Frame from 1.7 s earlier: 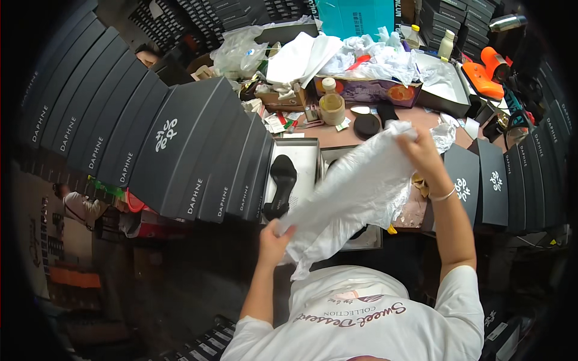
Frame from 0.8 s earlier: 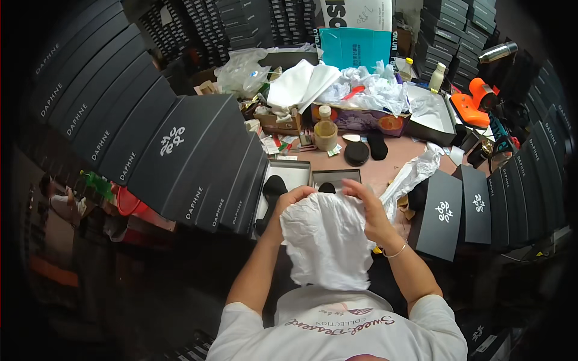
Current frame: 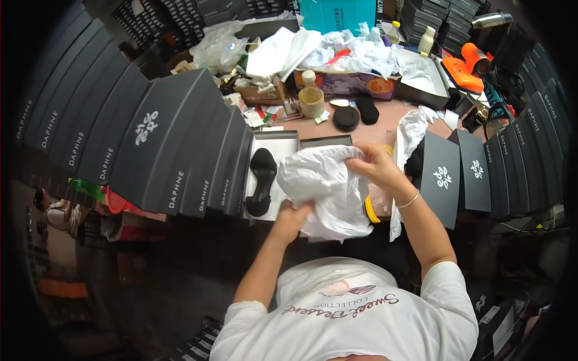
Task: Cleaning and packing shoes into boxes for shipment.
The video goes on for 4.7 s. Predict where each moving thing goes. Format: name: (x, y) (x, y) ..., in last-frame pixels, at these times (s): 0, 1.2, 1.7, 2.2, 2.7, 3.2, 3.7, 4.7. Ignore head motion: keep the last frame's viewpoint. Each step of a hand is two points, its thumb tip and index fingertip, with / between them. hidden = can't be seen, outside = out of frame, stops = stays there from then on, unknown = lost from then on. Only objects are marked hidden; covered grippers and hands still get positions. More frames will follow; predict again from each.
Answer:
white tissue paper sheet: (327, 191) (325, 209) (321, 210) (324, 213) (327, 212) (325, 216) (314, 231) (388, 205)
black high-heeled sandal: (309, 164) (309, 164) (309, 164) (309, 164) (309, 164) (309, 164) (309, 164) (337, 191)
left hand: (308, 206)/(306, 194) (308, 225)/(306, 216) (308, 230)/(307, 225) (305, 218)/(306, 207) (320, 229)/(316, 210) (311, 221)/(319, 220) (319, 226)/(310, 208) (320, 198)/(334, 192)
right hand: (351, 162)/(347, 158) (348, 235)/(343, 215) (341, 224)/(339, 216) (339, 207)/(336, 198) (341, 217)/(338, 207) (344, 217)/(333, 202) (320, 249)/(307, 203) (391, 207)/(387, 192)

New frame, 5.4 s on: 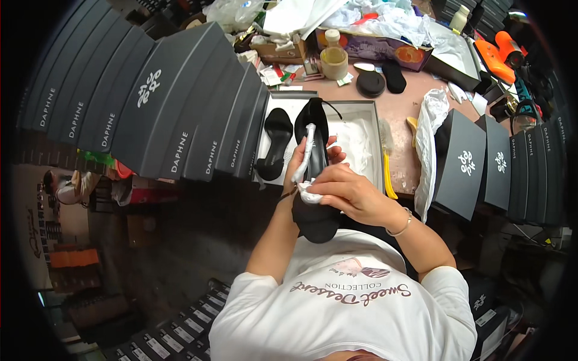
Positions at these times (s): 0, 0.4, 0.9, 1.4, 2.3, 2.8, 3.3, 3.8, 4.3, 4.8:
white tissue paper sheet: (429, 140) (429, 140) (429, 140) (429, 140) (433, 130) (366, 159) (352, 190) (363, 195) (339, 192) (357, 196)
black high-heeled sandal: (315, 164) (334, 176) (327, 161) (334, 146) (328, 140) stops
left hand: (305, 138)/(334, 140) (324, 151)/(349, 154) (319, 141)/(340, 145) (328, 123)/(350, 124) (354, 155)/(353, 144) (354, 157)/(355, 145) (329, 148)/(334, 139) (337, 142)/(339, 113) (340, 178)/(348, 172) (349, 192)/(353, 177)
right hand: (328, 202)/(315, 187) (318, 232)/(331, 217) (317, 227)/(326, 198) (323, 215)/(337, 193) (426, 163)/(428, 143) (379, 165)/(384, 147) (395, 169)/(380, 156) (366, 175)/(363, 160) (364, 194)/(355, 179) (363, 206)/(352, 179)

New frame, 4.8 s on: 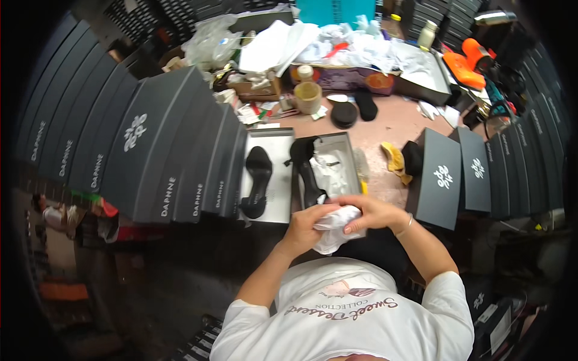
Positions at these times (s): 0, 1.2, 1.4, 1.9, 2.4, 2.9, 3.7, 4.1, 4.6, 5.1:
white tissue paper sheet: (338, 226) (322, 219) (326, 214) (317, 215) (324, 226) (341, 237) (298, 242) (295, 248) (292, 255) hidden
black high-heeled sandal: (258, 182) (258, 182) (258, 182) (258, 182) (258, 182) (252, 181) (274, 212) (287, 216) (277, 221) (265, 203)
left hand: (331, 222)/(333, 208) (317, 219)/(323, 204) (314, 216)/(315, 202) (298, 218)/(305, 206) (304, 202)/(304, 185) (242, 189)/(258, 184) (259, 201)/(281, 196) (270, 198)/(293, 199) (258, 204)/(283, 204) (243, 187)/(251, 173)
right hand: (344, 234)/(332, 209) (345, 218)/(342, 207) (349, 214)/(347, 202) (330, 231)/(332, 191) (326, 226)/(320, 209) (345, 233)/(336, 228) (301, 259)/(298, 240) (296, 259)/(311, 250) (290, 271)/(297, 255) (358, 190)/(348, 191)

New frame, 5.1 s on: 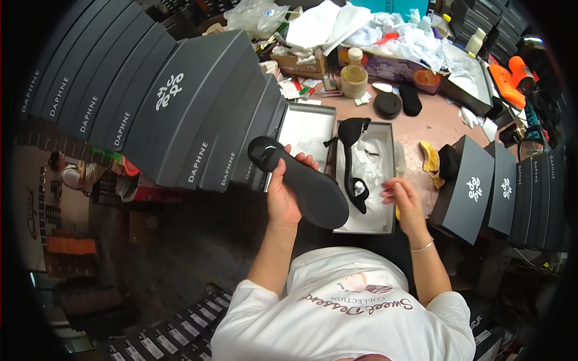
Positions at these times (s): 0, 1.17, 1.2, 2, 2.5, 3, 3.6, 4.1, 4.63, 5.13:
white tissue paper sheet: (359, 188) hidden hidden hidden hidden hidden (319, 211) (428, 186) hidden hidden
black high-heeled sandal: (350, 163) (350, 163) (350, 163) (347, 158) (352, 155) (352, 167) (362, 245) (418, 221) (439, 223) (379, 224)
black high-heeled sandal: (300, 180) (283, 137) (284, 139) (290, 156) stops
white shoe dust bag: (370, 166) (370, 166) (370, 166) (370, 166) (370, 166) (370, 166) (370, 166) (366, 177) (366, 173) (383, 166)
left hand: (280, 161)/(289, 148) (296, 144)/(293, 153) (297, 144)/(293, 154) (390, 353)/(408, 340) (423, 269)/(429, 250) (351, 192)/(349, 165) (346, 257)/(357, 250) (358, 156)/(359, 150) (348, 150)/(345, 146) (341, 171)/(367, 147)
right hand: (394, 185)/(384, 184) (354, 205)/(359, 177) (350, 205)/(354, 177) (346, 204)/(349, 176) (356, 205)/(356, 184) (392, 203)/(382, 182) (370, 275)/(363, 238) (406, 250)/(420, 205) (431, 255)/(432, 209) (384, 256)/(373, 209)

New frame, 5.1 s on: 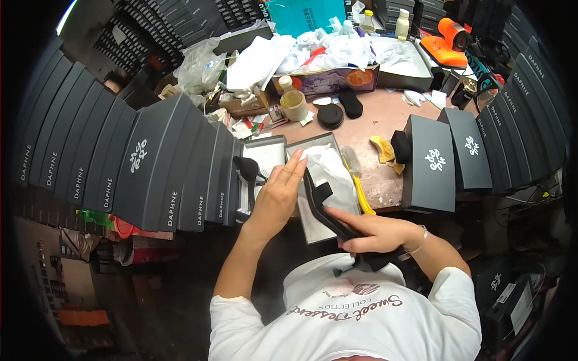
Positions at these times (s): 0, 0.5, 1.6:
black high-heeled sandal: (332, 222) (375, 201) (371, 205)
white shoe dust bag: (325, 171) (331, 176) (360, 169)
left hand: (290, 187)/(304, 160) (299, 201)/(302, 192) (343, 204)/(348, 198)
right hand: (349, 249)/(330, 212) (392, 196)/(369, 212) (367, 193)/(355, 188)

